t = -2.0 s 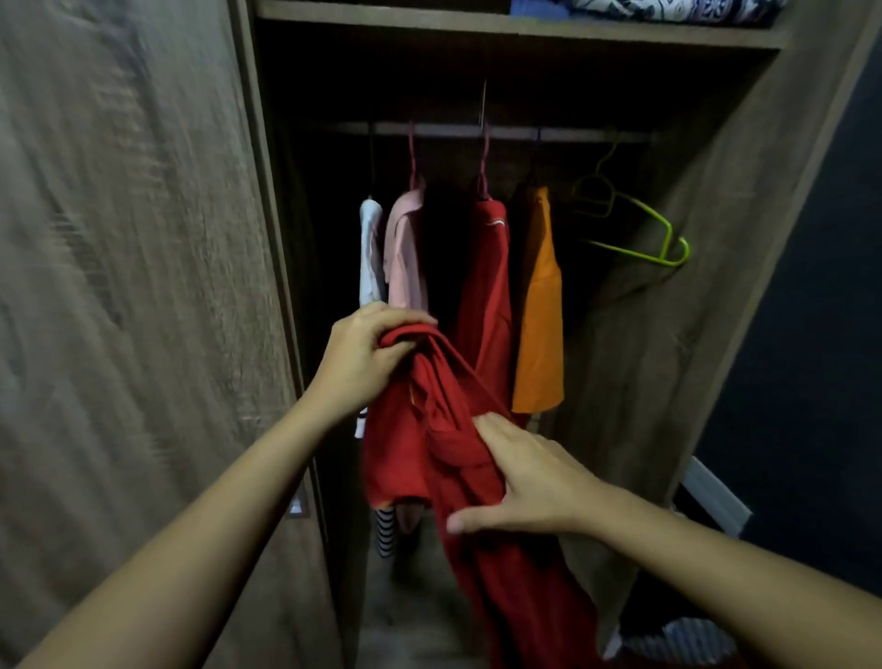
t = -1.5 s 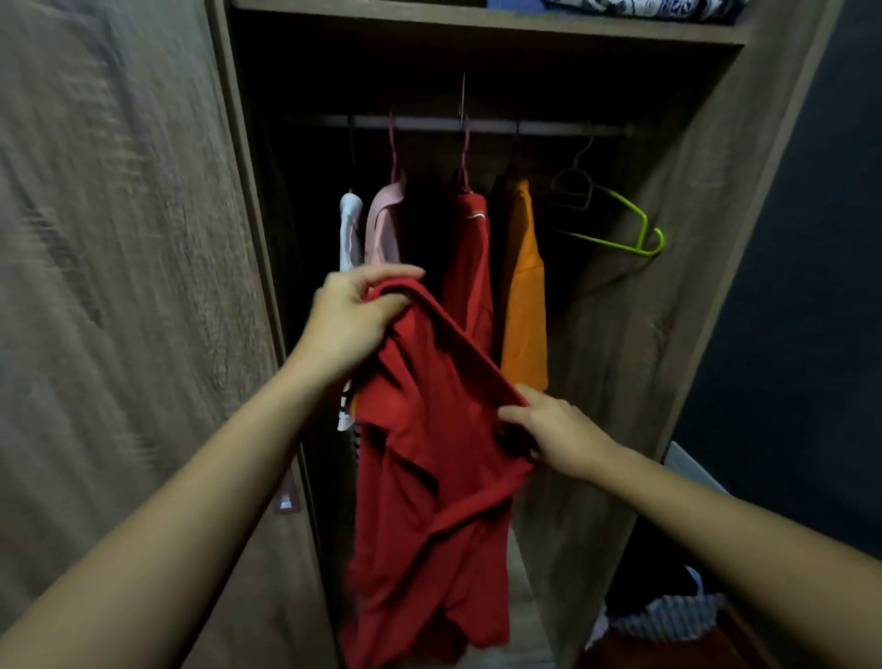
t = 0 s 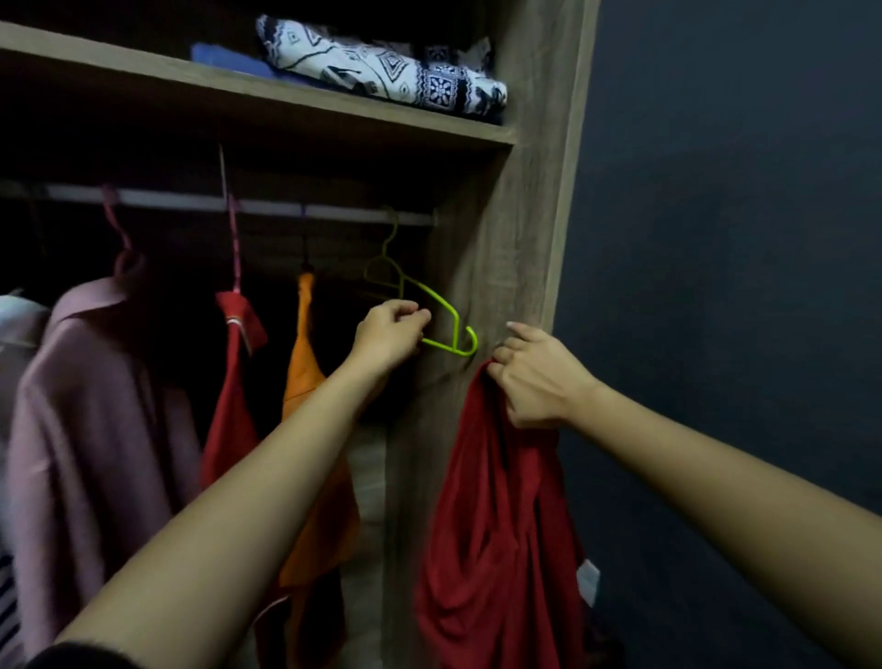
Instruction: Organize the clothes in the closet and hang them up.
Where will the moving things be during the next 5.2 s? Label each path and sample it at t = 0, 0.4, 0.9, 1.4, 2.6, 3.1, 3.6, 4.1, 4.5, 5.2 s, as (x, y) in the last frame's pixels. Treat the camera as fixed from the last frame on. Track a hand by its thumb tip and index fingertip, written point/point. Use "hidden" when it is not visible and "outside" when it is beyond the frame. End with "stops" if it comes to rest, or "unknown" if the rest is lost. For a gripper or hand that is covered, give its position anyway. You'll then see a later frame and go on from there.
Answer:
red polo shirt with yellow trim: (499, 531) (491, 514) (493, 527) (472, 594) outside outside outside outside outside (335, 620)
lime green plastic hanger: (411, 297) (410, 291) (409, 276) (242, 371) (149, 523) (274, 636) (287, 602) (173, 581) (182, 536) (375, 397)
left hand: (431, 308)/(420, 308) (460, 296)/(444, 305) (455, 307)/(445, 291) (145, 448)/(167, 438) outside outside/(97, 664) outside outside outside (311, 457)/(302, 460)
right hand: (509, 401)/(518, 388) (504, 405)/(517, 393) (503, 404)/(515, 391) (483, 419)/(471, 372) (174, 424)/(252, 397) (294, 561)/(344, 514) (307, 548)/(350, 532) (319, 532)/(335, 509) (380, 488)/(373, 518) (371, 371)/(373, 391)

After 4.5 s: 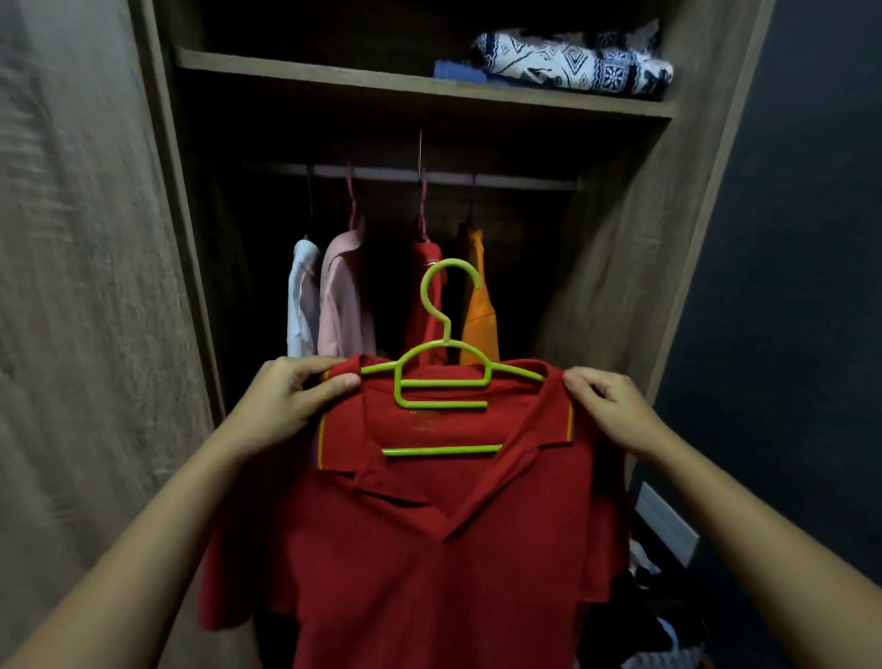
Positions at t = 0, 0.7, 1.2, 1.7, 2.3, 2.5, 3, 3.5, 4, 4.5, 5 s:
red polo shirt with yellow trim: (434, 531) (525, 446) (559, 375) (537, 339) (526, 353) stops
lime green plastic hanger: (444, 379) (539, 322) (557, 226) (524, 199) (520, 217) (520, 217) (520, 217) (520, 217) hidden hidden hidden
wooden sliding closet door: (90, 331) (90, 331) (90, 331) (90, 331) (90, 331) (90, 331) (90, 331) (90, 331) outside (6, 398) (273, 354)
left hand: (362, 376)/(374, 367) (510, 348)/(499, 353) (495, 254)/(468, 230) (478, 268)/(473, 240) (371, 234)/(355, 226) (341, 265)/(328, 262) (368, 270)/(343, 265) (285, 343)/(281, 304) (177, 409)/(184, 358) (245, 405)/(253, 354) (426, 402)/(446, 355)
right hand: (559, 370)/(549, 393) (543, 300)/(546, 313) (527, 251)/(540, 241) (518, 233)/(505, 228) (450, 250)/(440, 219) (420, 277)/(400, 242) (429, 285)/(405, 262) (318, 468)/(300, 421) (224, 589)/(208, 553) (262, 570)/(252, 545) (431, 565)/(419, 531)

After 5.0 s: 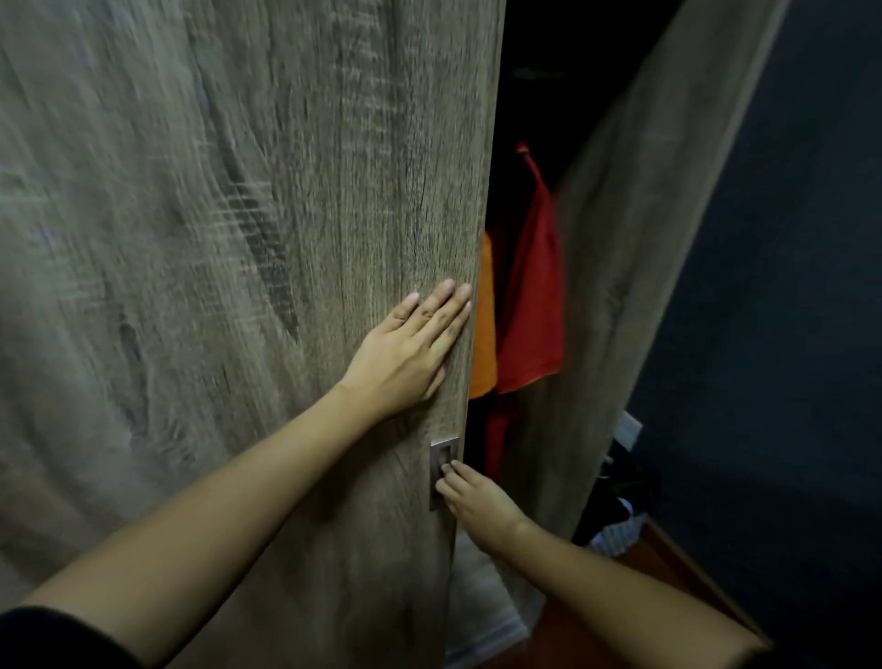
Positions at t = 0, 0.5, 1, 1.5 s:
wooden sliding closet door: (255, 324) (448, 276) (514, 269) (585, 308)
left hand: (440, 352)/(459, 293) (581, 326)/(598, 277) (628, 315)/(642, 269) (654, 319)/(657, 265)
right hand: (455, 518)/(432, 486) (578, 478)/(550, 449) (608, 465)/(581, 433) (657, 465)/(633, 417)

